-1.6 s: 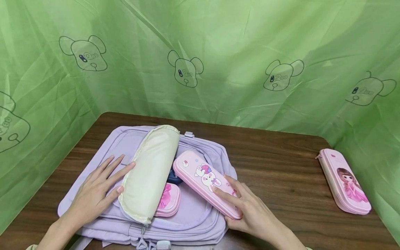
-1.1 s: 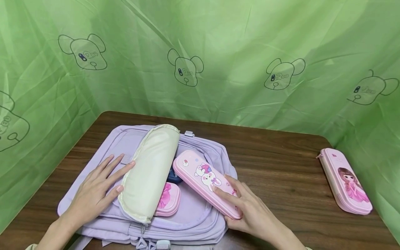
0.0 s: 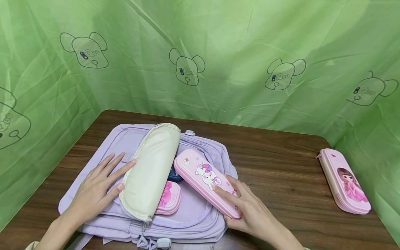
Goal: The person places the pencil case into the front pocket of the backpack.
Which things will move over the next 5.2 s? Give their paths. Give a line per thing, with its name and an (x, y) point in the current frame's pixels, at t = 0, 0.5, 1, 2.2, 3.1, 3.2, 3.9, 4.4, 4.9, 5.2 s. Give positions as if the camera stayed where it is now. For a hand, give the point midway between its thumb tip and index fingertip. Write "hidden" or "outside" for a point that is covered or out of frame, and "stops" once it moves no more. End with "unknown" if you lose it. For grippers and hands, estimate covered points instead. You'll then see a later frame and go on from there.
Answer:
pink bunny pencil case: (208, 182) (208, 182) (208, 182) (202, 181) (207, 181) (213, 176) (205, 175) (197, 184) (192, 189) (190, 191)
right hand: (221, 205) (220, 205) (220, 205) (216, 202) (224, 199) (228, 196) (219, 195) (213, 203) (209, 210) (209, 211)

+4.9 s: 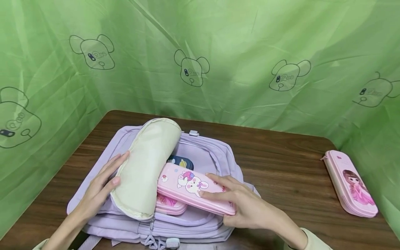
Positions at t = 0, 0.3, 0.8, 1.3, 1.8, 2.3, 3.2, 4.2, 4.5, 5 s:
pink bunny pencil case: (196, 188) (195, 190) (192, 193) (191, 193) (191, 195) (193, 197) (199, 198) (194, 197) stops
lilac backpack: (154, 183) (154, 184) (154, 187) (154, 189) (154, 190) (154, 192) (155, 191) hidden hidden (154, 191)
left hand: (119, 167) (118, 168) (117, 169) (119, 169) (124, 173) (127, 174) (114, 173) unknown
right hand: (213, 209) (213, 210) (210, 212) (207, 208) (205, 215) (209, 214) (231, 205) (222, 204) (221, 205) (219, 205)

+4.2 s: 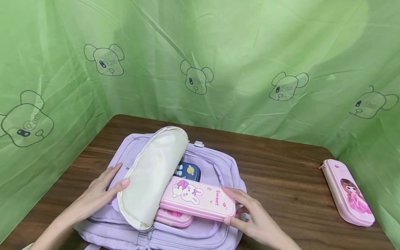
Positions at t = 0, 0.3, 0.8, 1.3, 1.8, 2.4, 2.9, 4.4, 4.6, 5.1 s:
pink bunny pencil case: (197, 199) (196, 199) (194, 198) (192, 198) (187, 198) (183, 198) (184, 199) (184, 199) (183, 199) (180, 201)
right hand: (224, 206) (223, 207) (220, 206) (215, 206) (206, 206) (196, 204) (211, 211) (208, 204) (205, 202) (196, 203)

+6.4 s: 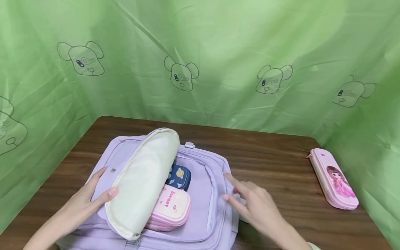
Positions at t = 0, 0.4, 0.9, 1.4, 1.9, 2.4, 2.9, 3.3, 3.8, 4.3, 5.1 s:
pink pencil case with girl picture: (334, 178) (334, 178) (330, 177) (330, 176) (319, 161) (253, 171) (224, 181) (215, 178) (208, 176) (202, 175) (189, 173)
left hand: (106, 179) (105, 179) (104, 179) (104, 178) (104, 178) (106, 177) (106, 177) (110, 178) (118, 171) stops
right hand: (224, 187) (283, 173) (339, 181) (343, 195) (331, 179) (276, 186) (249, 190) (244, 186) (234, 183) (226, 182) (203, 178)

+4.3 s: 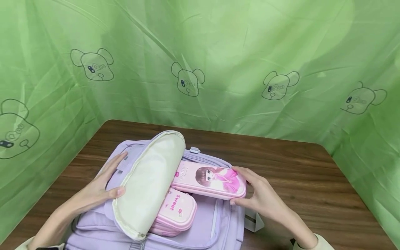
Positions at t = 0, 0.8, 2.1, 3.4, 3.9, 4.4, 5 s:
pink pencil case with girl picture: (206, 180) (194, 178) (191, 175) (186, 175) stops
right hand: (231, 187) (208, 183) (216, 199) (204, 203) (212, 199) (219, 205) unknown

